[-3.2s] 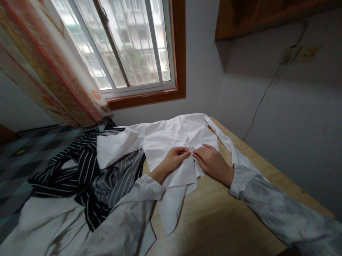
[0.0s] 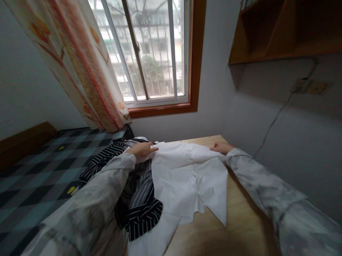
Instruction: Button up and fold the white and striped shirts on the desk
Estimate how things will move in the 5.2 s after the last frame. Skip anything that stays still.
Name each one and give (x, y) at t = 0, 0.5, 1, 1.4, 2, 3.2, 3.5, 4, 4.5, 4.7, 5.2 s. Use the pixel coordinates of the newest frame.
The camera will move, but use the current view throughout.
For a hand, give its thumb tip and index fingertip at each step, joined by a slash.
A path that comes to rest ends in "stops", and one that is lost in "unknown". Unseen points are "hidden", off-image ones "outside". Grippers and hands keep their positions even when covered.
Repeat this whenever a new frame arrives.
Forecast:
white button-up shirt: (186, 174) (188, 178) (187, 168) (187, 166) (191, 161) (191, 166) (193, 168) (195, 172) stops
left hand: (157, 150)/(153, 148) (164, 156)/(158, 154) (158, 145)/(156, 139) (186, 206)/(189, 181) (178, 171)/(179, 173) (188, 204)/(184, 190) (184, 204)/(184, 204) (171, 189)/(164, 202) (193, 211)/(193, 207) (200, 230)/(197, 207) (198, 191)/(193, 195)
right hand: (210, 150)/(215, 149) (213, 150)/(213, 149) (202, 144)/(203, 135) (212, 175)/(209, 166) (221, 177)/(217, 173) (247, 175)/(240, 171) (263, 186)/(249, 178) (250, 195)/(250, 205) (221, 199)/(219, 193) (219, 202)/(221, 197) (216, 195)/(218, 193)

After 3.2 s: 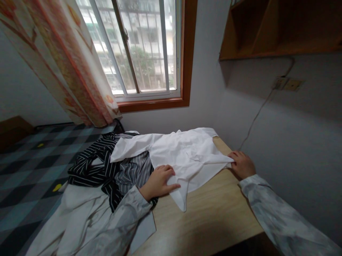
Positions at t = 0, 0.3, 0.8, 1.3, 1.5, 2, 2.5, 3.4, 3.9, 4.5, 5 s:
white button-up shirt: (183, 156) (184, 157) (186, 161) (187, 163) (186, 163) (188, 162) (188, 161) (187, 170) (191, 172) stops
left hand: (180, 189)/(177, 178) (176, 190)/(177, 190) (164, 177)/(158, 189) (185, 195)/(185, 192) (191, 210)/(188, 191) (189, 177)/(185, 182) (192, 171)/(177, 180) (150, 157)/(143, 153) (151, 152)/(144, 151) (135, 149)/(128, 149) (136, 145)/(127, 149)
right hand: (232, 161)/(226, 159) (245, 170)/(234, 164) (234, 178)/(234, 186) (210, 183)/(208, 178) (208, 186)/(210, 182) (206, 180)/(207, 179) (199, 179)/(198, 178) (216, 159)/(219, 157) (231, 179)/(235, 174) (218, 147)/(218, 142) (206, 148)/(206, 140)

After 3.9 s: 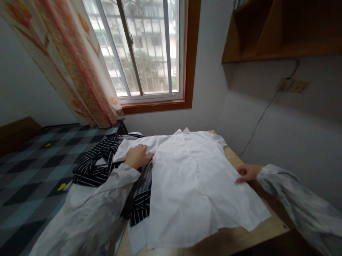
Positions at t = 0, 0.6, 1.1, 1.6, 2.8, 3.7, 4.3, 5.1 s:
left hand: (153, 153)/(146, 152) (137, 150)/(131, 149) (138, 146)/(129, 150) (131, 153)/(125, 151) (157, 160)/(156, 147) (162, 153)/(158, 155) (160, 155)/(158, 161) (158, 153)/(158, 161)
right hand: (234, 182)/(238, 177) (221, 149)/(221, 145) (208, 150)/(208, 142) (193, 158)/(193, 149) (196, 147)/(196, 150) (219, 156)/(221, 155) (163, 141)/(166, 142) (189, 155)/(197, 153)

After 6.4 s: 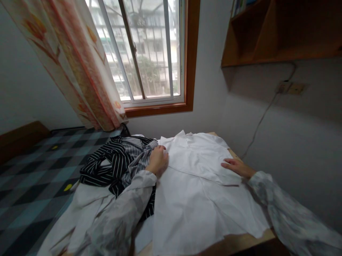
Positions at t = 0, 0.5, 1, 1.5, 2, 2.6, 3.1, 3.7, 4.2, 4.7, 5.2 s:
white button-up shirt: (197, 179) (193, 181) (194, 180) (194, 179) (190, 177) (184, 186) (185, 180) (181, 184) (180, 183) stops
left hand: (169, 154)/(167, 151) (180, 162)/(180, 162) (109, 148)/(106, 150) (131, 150)/(131, 144) (159, 163)/(158, 160) (173, 163)/(175, 157) (160, 161)/(165, 156) (176, 154)/(172, 156) (170, 167)/(171, 167) unknown
right hand: (220, 165)/(221, 167) (185, 154)/(178, 159) (223, 150)/(228, 147) (223, 148)/(227, 150) (205, 138)/(205, 137) (180, 179)/(177, 178) (204, 160)/(203, 150) (181, 174)/(176, 165) (194, 154)/(190, 150) (185, 148)/(182, 147) (174, 151)/(174, 145)

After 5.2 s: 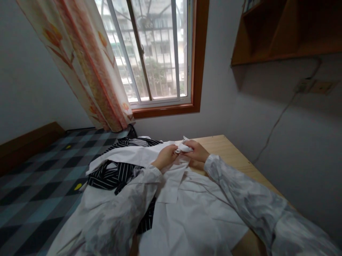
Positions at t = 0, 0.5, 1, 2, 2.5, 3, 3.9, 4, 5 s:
white button-up shirt: (187, 186) (185, 188) (183, 185) (185, 171) (181, 177) (181, 174) (195, 166) (196, 166) (194, 163)
left hand: (180, 154)/(181, 153) (168, 155)/(172, 153) unknown
right hand: (181, 154)/(182, 147) (179, 150)/(176, 146) (189, 147)/(191, 145) (234, 138)/(243, 138) (224, 156)/(224, 147) (230, 144)/(233, 145) (236, 144)/(236, 138) (224, 148)/(223, 140) (205, 137)/(205, 131)

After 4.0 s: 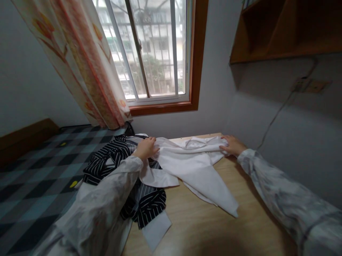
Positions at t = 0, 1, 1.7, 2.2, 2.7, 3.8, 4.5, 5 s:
white button-up shirt: (192, 164) (190, 160) (195, 161) (190, 160) (196, 166) (196, 166) (197, 170) (202, 177)
left hand: (158, 148)/(156, 142) (168, 144)/(165, 137) (183, 178)/(187, 176) (166, 165)/(169, 162) (176, 171)/(176, 179) unknown
right hand: (221, 146)/(220, 139) (202, 135)/(202, 130) (212, 173)/(208, 164) (217, 161)/(215, 160) (222, 168)/(228, 161) (222, 161)/(216, 161) (232, 158)/(230, 155) (251, 173)/(249, 169)

